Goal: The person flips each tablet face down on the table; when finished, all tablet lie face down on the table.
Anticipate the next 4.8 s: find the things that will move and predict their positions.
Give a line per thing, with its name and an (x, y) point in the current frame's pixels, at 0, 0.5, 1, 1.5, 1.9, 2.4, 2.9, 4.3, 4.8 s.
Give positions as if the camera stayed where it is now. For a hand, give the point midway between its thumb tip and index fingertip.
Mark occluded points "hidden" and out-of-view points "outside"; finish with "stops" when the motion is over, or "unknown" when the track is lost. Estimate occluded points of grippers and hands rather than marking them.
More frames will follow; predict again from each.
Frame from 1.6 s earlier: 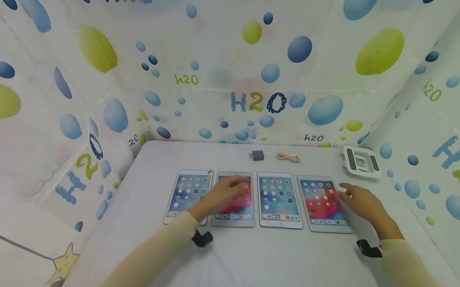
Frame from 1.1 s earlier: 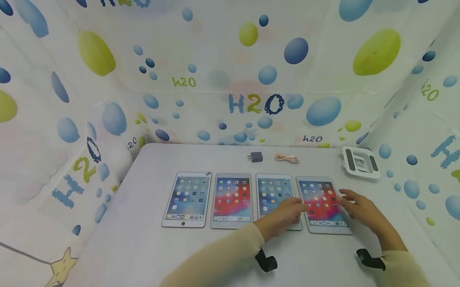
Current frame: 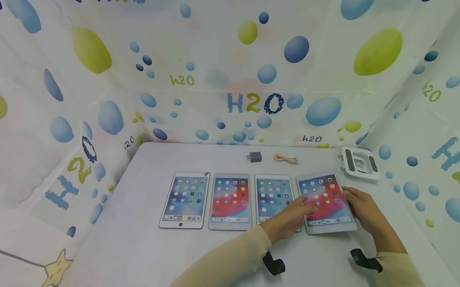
gold tablet with red and blue screen: (326, 202) (316, 195) (308, 192) (317, 197) (323, 203) stops
left hand: (308, 203) (310, 195) (306, 193) (305, 201) (307, 208) (303, 201) (301, 201) (255, 197) (258, 198)
right hand: (337, 189) (319, 192) (303, 196) (315, 192) (325, 196) (325, 196) (323, 201) (292, 194) (291, 188)

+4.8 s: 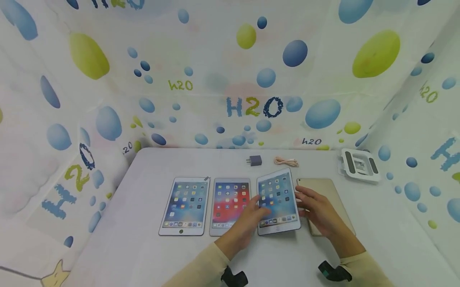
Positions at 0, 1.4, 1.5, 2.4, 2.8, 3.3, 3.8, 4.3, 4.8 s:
left hand: (259, 202) (257, 199) (259, 202) (260, 204) (260, 205) (261, 206) (260, 208) (210, 206) (205, 205)
right hand: (293, 191) (275, 201) (278, 202) (282, 209) (280, 211) (280, 213) (280, 214) (249, 208) (244, 204)

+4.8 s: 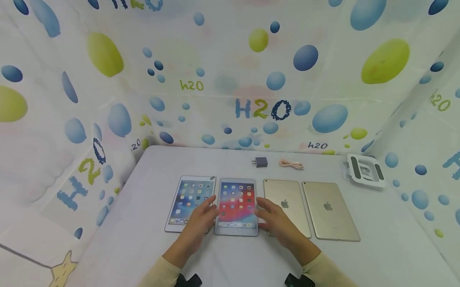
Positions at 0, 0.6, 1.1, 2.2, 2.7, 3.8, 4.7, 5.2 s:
gold tablet with red and blue screen: (237, 206) (237, 204) (230, 197) (231, 194) (237, 201) (240, 204) stops
left hand: (212, 203) (216, 205) (223, 198) (218, 192) (215, 203) (219, 209) (170, 202) (174, 207)
right hand: (250, 204) (251, 200) (233, 199) (232, 202) (241, 203) (247, 203) (210, 201) (203, 202)

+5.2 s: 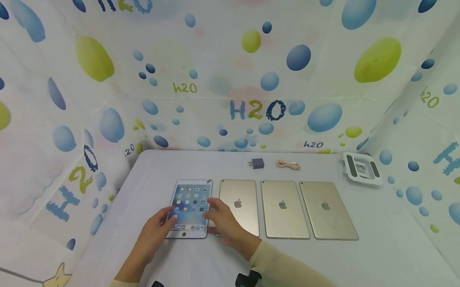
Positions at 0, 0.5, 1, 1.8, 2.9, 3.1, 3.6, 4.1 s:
gold tablet with blue screen and corner tab: (190, 208) (186, 202) (181, 196) (182, 188) (186, 199) (187, 201) (189, 204) (190, 205)
left hand: (170, 212) (177, 206) (177, 205) (165, 193) (162, 212) stops
right hand: (199, 206) (191, 206) (178, 204) (175, 207) (200, 196) (199, 198) stops

